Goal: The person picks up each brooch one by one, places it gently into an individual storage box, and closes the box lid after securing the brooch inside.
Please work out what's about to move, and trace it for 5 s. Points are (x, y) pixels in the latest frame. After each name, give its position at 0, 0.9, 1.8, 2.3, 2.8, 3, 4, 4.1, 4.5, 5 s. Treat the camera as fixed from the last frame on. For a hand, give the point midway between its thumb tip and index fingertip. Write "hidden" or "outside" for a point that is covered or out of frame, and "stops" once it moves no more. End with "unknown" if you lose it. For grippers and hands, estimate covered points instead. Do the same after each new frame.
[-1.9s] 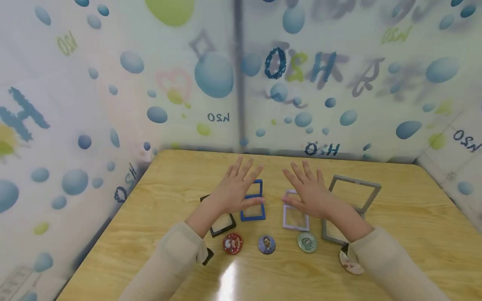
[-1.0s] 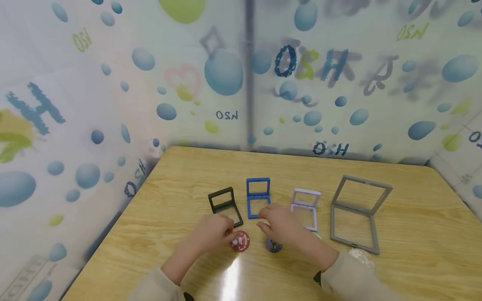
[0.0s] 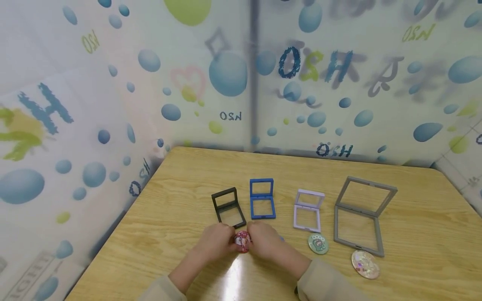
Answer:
red round brooch: (242, 242) (232, 223) (229, 215) stops
left hand: (232, 247) (223, 223) (221, 216) (222, 216) (221, 216) (222, 216) (209, 193) (210, 193) (213, 198) (220, 211)
right hand: (246, 241) (235, 224) (232, 215) (233, 216) (234, 217) (233, 217) (241, 227) stops

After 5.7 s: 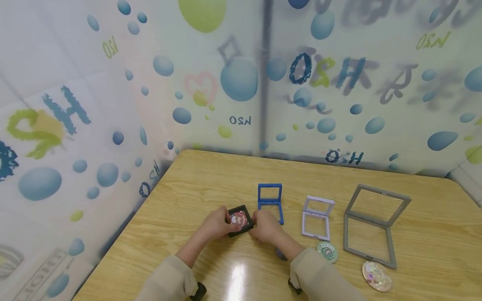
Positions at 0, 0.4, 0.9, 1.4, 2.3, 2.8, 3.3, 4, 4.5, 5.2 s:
blue portrait brooch: (281, 253) (281, 253) (281, 253) (281, 253) (285, 251) (276, 233) (272, 213) stops
left hand: (231, 226) (231, 226) (230, 223) (243, 225) (274, 252) (267, 237) (264, 215) (262, 212) (262, 215) (262, 217)
right hand: (247, 230) (248, 230) (253, 228) (273, 233) (288, 251) (279, 234) (274, 215) stops

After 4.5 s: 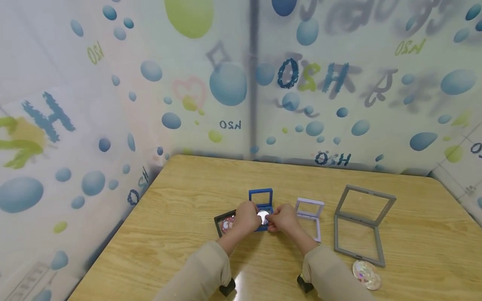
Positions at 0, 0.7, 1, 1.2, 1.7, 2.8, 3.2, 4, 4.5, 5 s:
left hand: (254, 219) (253, 221) (251, 213) (244, 200) (252, 195) (256, 213) (256, 215) (256, 220) (256, 220) (290, 243)
right hand: (264, 219) (264, 221) (267, 222) (274, 227) (269, 229) (268, 232) (268, 231) (269, 231) (274, 231) (313, 241)

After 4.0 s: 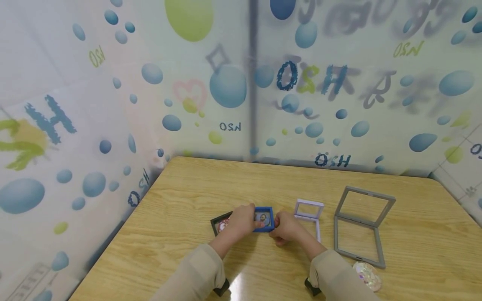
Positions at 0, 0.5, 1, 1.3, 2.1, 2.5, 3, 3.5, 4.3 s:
green round brooch: hidden (316, 255) (316, 255) (316, 255) (315, 257) (314, 256) (310, 236) (308, 225) (306, 226)
left hand: (256, 221) (256, 222) (289, 244) (301, 255) (305, 257) (301, 253) (299, 233) (297, 222) (296, 224)
right hand: (268, 233) (273, 232) (313, 242) (323, 252) (319, 259) (317, 257) (313, 238) (310, 228) (309, 229)

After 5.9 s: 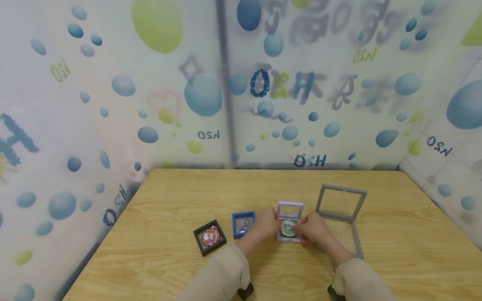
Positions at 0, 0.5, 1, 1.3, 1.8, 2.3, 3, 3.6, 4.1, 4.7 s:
left hand: (273, 222) (278, 204) (279, 209) (279, 214) (279, 225) (281, 226) (281, 229) (282, 229) (293, 232) (322, 270)
right hand: (292, 231) (294, 243) (295, 243) (295, 242) (295, 242) (296, 242) (296, 242) (296, 242) (309, 238) (350, 264)

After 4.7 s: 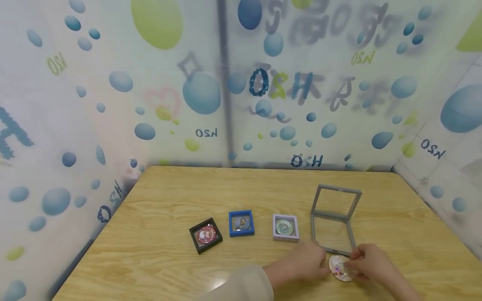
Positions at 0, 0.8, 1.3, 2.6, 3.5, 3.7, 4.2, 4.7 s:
large cream and pink brooch: (341, 268) (340, 269) (335, 257) (332, 233) stops
left hand: (317, 269) (326, 268) (322, 252) (318, 232) (317, 235) (317, 235) (311, 200) (316, 201)
right hand: (344, 263) (342, 271) (340, 259) (336, 237) (335, 239) (334, 238) (346, 242) (344, 251)

